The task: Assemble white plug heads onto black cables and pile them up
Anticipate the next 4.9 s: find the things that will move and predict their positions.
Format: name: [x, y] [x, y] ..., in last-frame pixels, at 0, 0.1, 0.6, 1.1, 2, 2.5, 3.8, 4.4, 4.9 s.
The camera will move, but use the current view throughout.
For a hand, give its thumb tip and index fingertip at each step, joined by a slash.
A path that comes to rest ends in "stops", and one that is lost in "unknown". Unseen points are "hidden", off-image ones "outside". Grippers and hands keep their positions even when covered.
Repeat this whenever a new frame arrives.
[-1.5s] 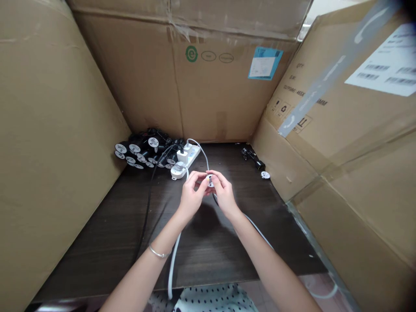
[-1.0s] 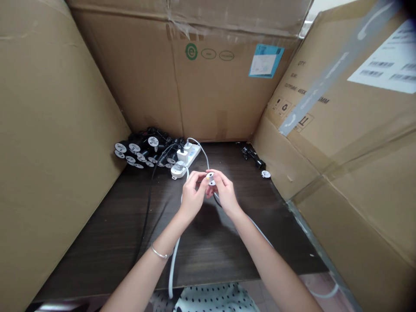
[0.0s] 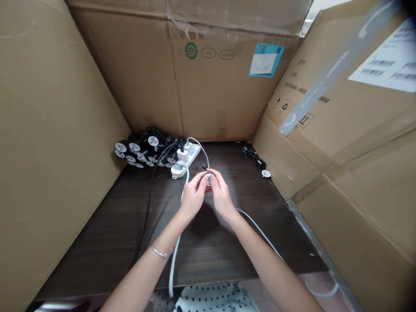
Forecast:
left hand: [208, 178]/[211, 173] [208, 179]/[210, 172] [206, 176]/[208, 171] [203, 174]/[204, 167] [206, 178]/[207, 173] [206, 177]/[205, 171] [204, 178]/[206, 170] [210, 181]/[209, 172] [204, 178]/[206, 168]
right hand: [213, 176]/[207, 171] [213, 177]/[207, 171] [213, 175]/[207, 168] [212, 176]/[205, 169] [211, 179]/[209, 176] [212, 178]/[211, 175] [212, 178]/[215, 178] [215, 176]/[210, 171] [209, 179]/[210, 175]

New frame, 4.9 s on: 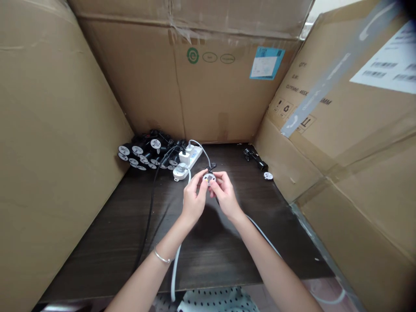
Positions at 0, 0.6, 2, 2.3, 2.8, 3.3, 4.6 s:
black plug assembly with white head: [209, 178] [168, 138] [149, 145] [150, 144] [147, 144] hidden hidden
black plug body with yellow wire: [257, 159] [257, 159] [257, 159] [257, 159] [257, 159] [254, 159] [212, 178]
left hand: [206, 181]/[207, 171] [173, 162]/[163, 146] [163, 161]/[160, 141] [165, 157]/[161, 138] [163, 160]/[152, 138] [211, 172]/[208, 154] [214, 183]/[215, 173]
right hand: [211, 181]/[211, 178] [211, 185]/[210, 170] [214, 181]/[213, 170] [214, 181]/[212, 171] [216, 180]/[212, 173] [256, 162]/[257, 158] [254, 180]/[252, 174]

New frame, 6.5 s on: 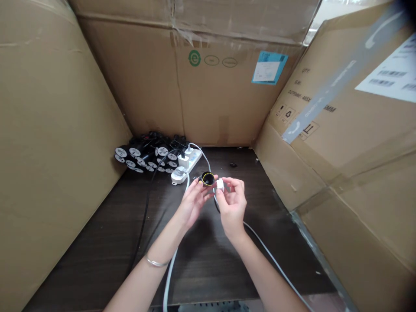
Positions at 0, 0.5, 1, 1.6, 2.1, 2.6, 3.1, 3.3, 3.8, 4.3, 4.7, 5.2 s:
round white plug head: [220, 185] [218, 185] [220, 185] [222, 181] [228, 179] [224, 181] [221, 182] [218, 182] [213, 183] stops
left hand: [203, 182]/[209, 178] [207, 183]/[208, 178] [210, 186]/[207, 180] [214, 189]/[210, 183] [213, 188]/[210, 183] [211, 186]/[209, 182] [211, 186]/[209, 182] [211, 186]/[209, 182] stops
right hand: [219, 190]/[222, 182] [215, 190]/[224, 185] [218, 189]/[225, 185] [222, 187]/[223, 182] [231, 181]/[231, 179] [227, 181]/[227, 182] [224, 184]/[224, 183] [222, 185]/[221, 185] [219, 190]/[216, 185] [216, 191]/[215, 184] [219, 189]/[216, 187] [216, 192]/[214, 187]

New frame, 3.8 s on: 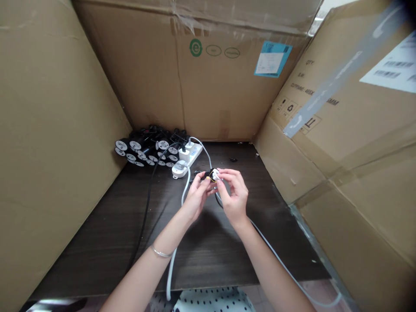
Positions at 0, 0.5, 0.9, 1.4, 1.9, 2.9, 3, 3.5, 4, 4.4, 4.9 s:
right hand: [220, 183]/[217, 178] [218, 183]/[216, 176] [220, 181]/[217, 180] [217, 184]/[216, 179] [220, 183]/[219, 181] [219, 184]/[218, 185] [218, 184]/[217, 186] [217, 185]/[216, 186] [216, 186]/[215, 184] [218, 184]/[217, 184] [215, 185]/[213, 185]

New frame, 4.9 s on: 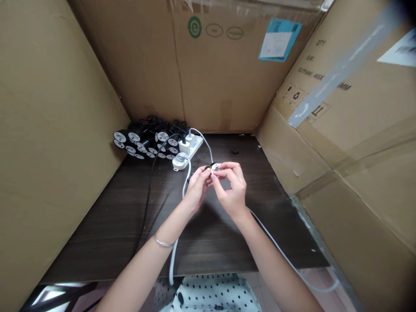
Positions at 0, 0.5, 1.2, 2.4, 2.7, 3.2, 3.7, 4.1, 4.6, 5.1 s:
black plug body with yellow wire: [209, 169] [208, 170] [208, 172] [208, 174] stops
round white plug head: [215, 169] [215, 169] [214, 169] [208, 172] [208, 172] [205, 177] [203, 178] [205, 179] [203, 173] [203, 173]
right hand: [216, 176]/[214, 176] [217, 176]/[214, 176] [216, 177]/[213, 177] [215, 174]/[216, 170] [215, 175]/[214, 168] [211, 180]/[207, 173] [209, 182]/[207, 173] [213, 181]/[209, 174] [211, 178]/[211, 170] [209, 181]/[210, 170]

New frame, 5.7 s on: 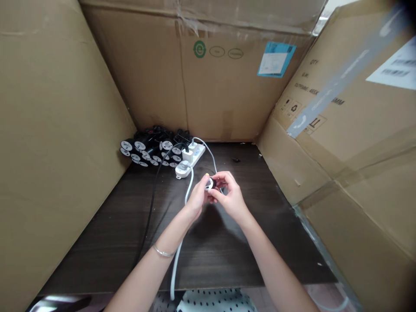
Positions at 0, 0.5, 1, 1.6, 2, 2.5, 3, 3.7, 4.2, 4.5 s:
round white plug head: [209, 184] [208, 183] [213, 182] [219, 182] [218, 184] stops
left hand: [209, 175]/[216, 185] [209, 174]/[213, 184] [206, 174]/[223, 185] [224, 187]/[223, 179] [223, 187]/[223, 179] [223, 187]/[218, 175] [224, 185]/[221, 174] [215, 181]/[217, 175] stops
right hand: [211, 190]/[213, 180] [209, 191]/[209, 180] [219, 181]/[220, 178] [222, 179]/[219, 177] [222, 181]/[221, 178] [216, 182]/[210, 172] [218, 182]/[213, 172] stops

